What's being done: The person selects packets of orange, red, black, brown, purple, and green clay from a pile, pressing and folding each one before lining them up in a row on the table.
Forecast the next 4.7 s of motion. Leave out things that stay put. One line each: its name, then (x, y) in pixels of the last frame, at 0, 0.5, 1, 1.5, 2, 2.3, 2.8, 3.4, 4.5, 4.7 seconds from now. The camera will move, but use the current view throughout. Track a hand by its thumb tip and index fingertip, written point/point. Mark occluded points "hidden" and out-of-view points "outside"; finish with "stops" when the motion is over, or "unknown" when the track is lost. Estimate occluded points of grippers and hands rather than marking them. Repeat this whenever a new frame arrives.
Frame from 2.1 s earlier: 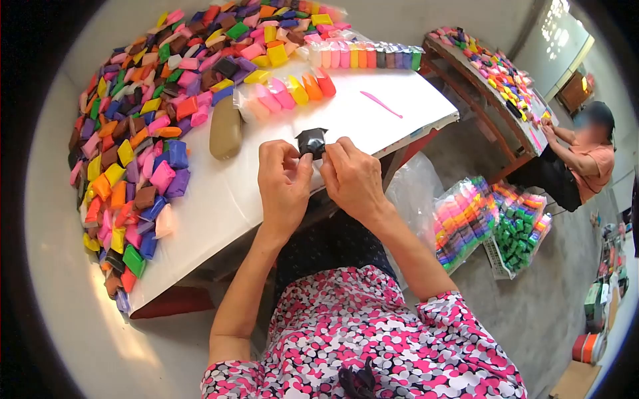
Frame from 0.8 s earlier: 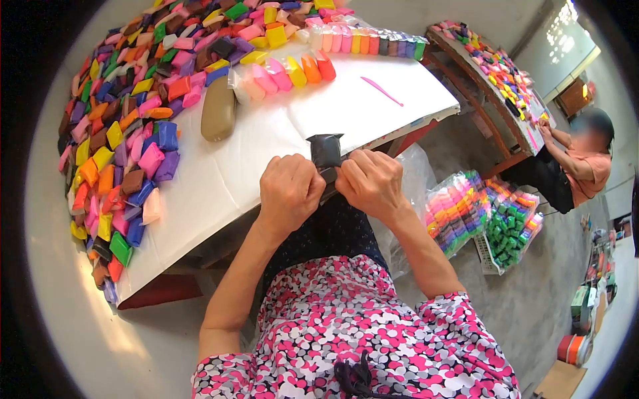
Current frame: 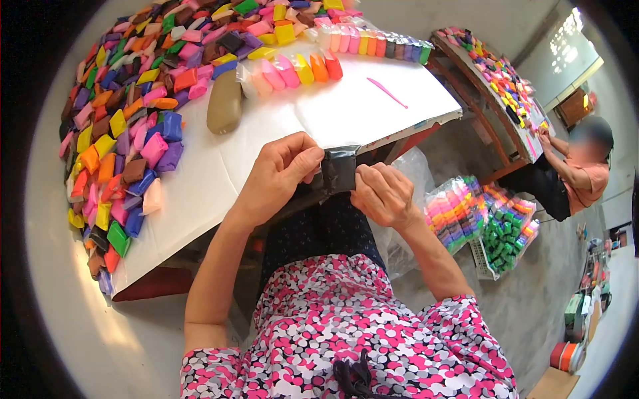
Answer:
black clay packet: (339, 170) (338, 180) (334, 161) (332, 167) (322, 168) (328, 167) (322, 171) (330, 149) (353, 59) (343, 60)
left hand: (319, 145)/(318, 165) (314, 156)/(303, 174) (331, 193)/(316, 190) (314, 190)/(312, 195) (309, 192)/(311, 188) (317, 188)/(312, 158) (330, 175)/(329, 163) (339, 153)/(338, 147) (320, 103)/(326, 99) (320, 103)/(327, 101)
right hand: (356, 182)/(358, 178) (363, 193)/(366, 192) (353, 180)/(359, 181) (354, 187)/(358, 185) (341, 186)/(344, 177) (347, 184)/(348, 172) (346, 156)/(345, 160) (355, 138)/(365, 134) (353, 68)/(351, 58) (346, 68)/(340, 52)

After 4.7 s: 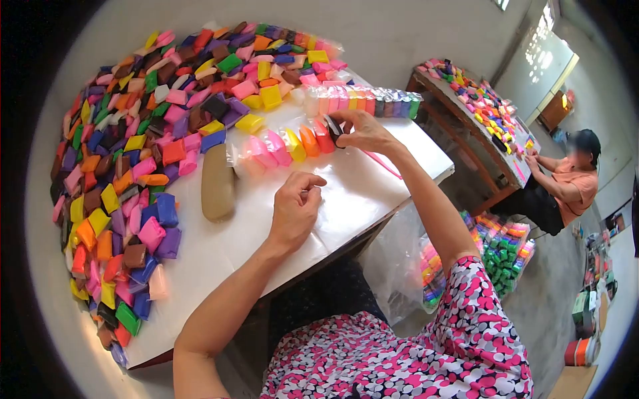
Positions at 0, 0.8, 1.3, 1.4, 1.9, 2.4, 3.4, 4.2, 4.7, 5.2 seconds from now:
right hand: (338, 141)/(330, 120) (339, 146)/(329, 117) (323, 195)/(327, 189) (324, 194)/(329, 190) (324, 194)/(331, 192) (327, 193)/(334, 189) (325, 215)/(326, 196) (332, 220)/(343, 217) (337, 221)/(346, 223) (349, 224)/(359, 233)

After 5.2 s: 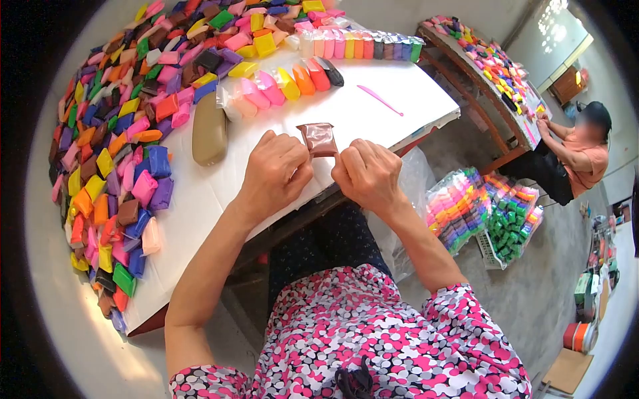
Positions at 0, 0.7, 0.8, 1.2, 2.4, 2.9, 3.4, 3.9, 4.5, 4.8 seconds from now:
brown clay packet: (318, 140) (328, 139) (330, 139) (335, 143) (334, 144) (333, 141) (324, 136) (323, 138) (328, 127) (345, 83)
left hand: (305, 159)/(297, 163) (308, 163)/(309, 159) (309, 163)/(311, 158) (307, 167)/(310, 158) (306, 165)/(307, 160) (305, 159)/(308, 153) (306, 158)/(302, 154) (304, 160)/(301, 157) (308, 166)/(310, 158) (310, 163)/(313, 146)
right hand: (343, 156)/(353, 165) (344, 111)/(337, 128) (344, 114)/(339, 127) (355, 114)/(362, 117) (352, 121)/(349, 132) (356, 127)/(358, 127) (330, 161)/(341, 163) (332, 163)/(342, 165) (313, 139)/(325, 147) (340, 98)/(341, 91)

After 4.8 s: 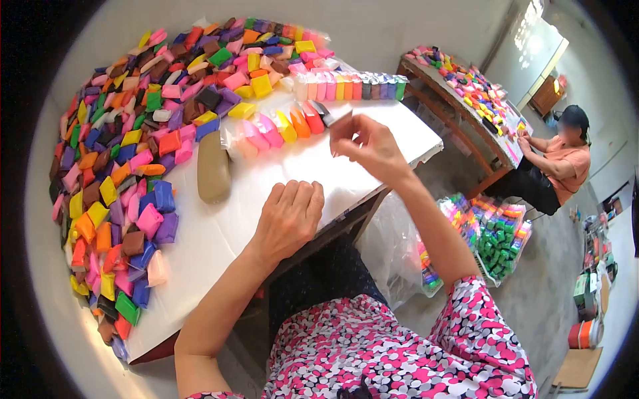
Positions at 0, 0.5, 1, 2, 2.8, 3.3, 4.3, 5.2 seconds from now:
brown clay packet: (341, 130) (333, 109) (336, 111) stops
purple clay packet: hidden hidden hidden (120, 216) (120, 216) (178, 200) (301, 176) (309, 187)
left hand: (312, 203)/(315, 188) (309, 198)/(311, 190) (307, 203)/(314, 188) (307, 198)/(310, 191) (209, 233)/(206, 217) (117, 200)/(112, 206) (283, 161)/(282, 166) (319, 206)/(315, 215)
right hand: (336, 143)/(337, 136) (342, 115)/(335, 111) (343, 121)/(329, 106) (322, 165)/(332, 163) (323, 165)/(332, 164) (323, 163)/(333, 164) (330, 195)/(322, 180) (338, 207)/(349, 203)

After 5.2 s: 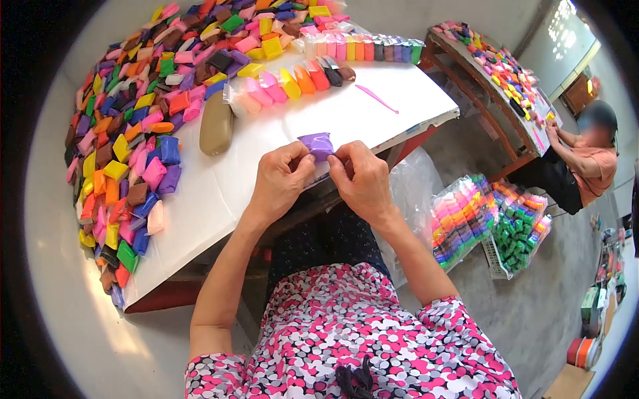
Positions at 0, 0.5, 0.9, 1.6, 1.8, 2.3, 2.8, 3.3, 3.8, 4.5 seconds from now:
purple clay packet: (316, 146) (316, 150) (323, 154) (325, 156) (327, 157) (344, 159) (355, 169) (353, 171) (336, 143) (342, 144)
left hand: (311, 158)/(307, 167) (307, 168)/(302, 168) (310, 170)/(305, 168) (308, 172)/(305, 170) (309, 175)/(305, 175) (320, 186)/(324, 183) (327, 195)/(330, 184) (327, 189)/(334, 182) (318, 167)/(318, 160) (320, 166)/(321, 161)
right hand: (331, 159)/(342, 156) (330, 167)/(341, 166) (332, 173)/(341, 179) (333, 173)/(344, 177) (337, 178)/(349, 184) (333, 177)/(330, 184) (342, 171)/(341, 167) (355, 148)/(345, 154) (340, 173)/(356, 171) (344, 165)/(358, 170)

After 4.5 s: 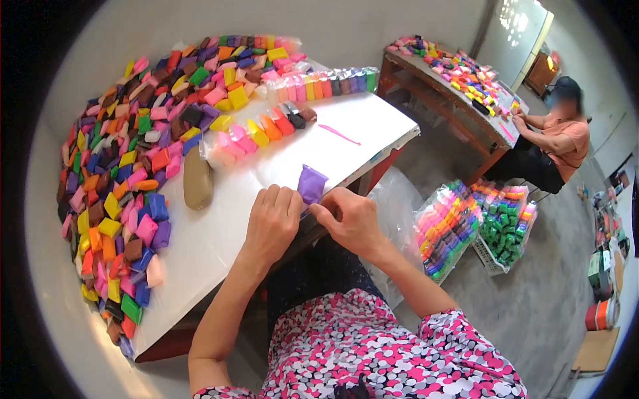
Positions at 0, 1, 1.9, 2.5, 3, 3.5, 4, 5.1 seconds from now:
purple clay packet: (312, 185) (329, 107) (309, 103) stops
blue clay packet: (157, 206) (157, 206) (157, 206) (157, 206) (157, 206) (157, 206) (152, 210) (280, 186)
left hand: (294, 208)/(294, 204) (288, 188)/(292, 178) (293, 187)/(294, 180) (294, 184)/(295, 177) (281, 182)/(278, 177) (140, 207)/(143, 190) (147, 217)/(146, 204) (262, 196)/(269, 188)
right hand: (316, 204)/(329, 206) (326, 120)/(328, 110) (319, 111)/(309, 98) (332, 132)/(336, 127) (334, 137)/(337, 130) (336, 134)/(339, 133) (337, 134)/(341, 135) (286, 164)/(285, 156)

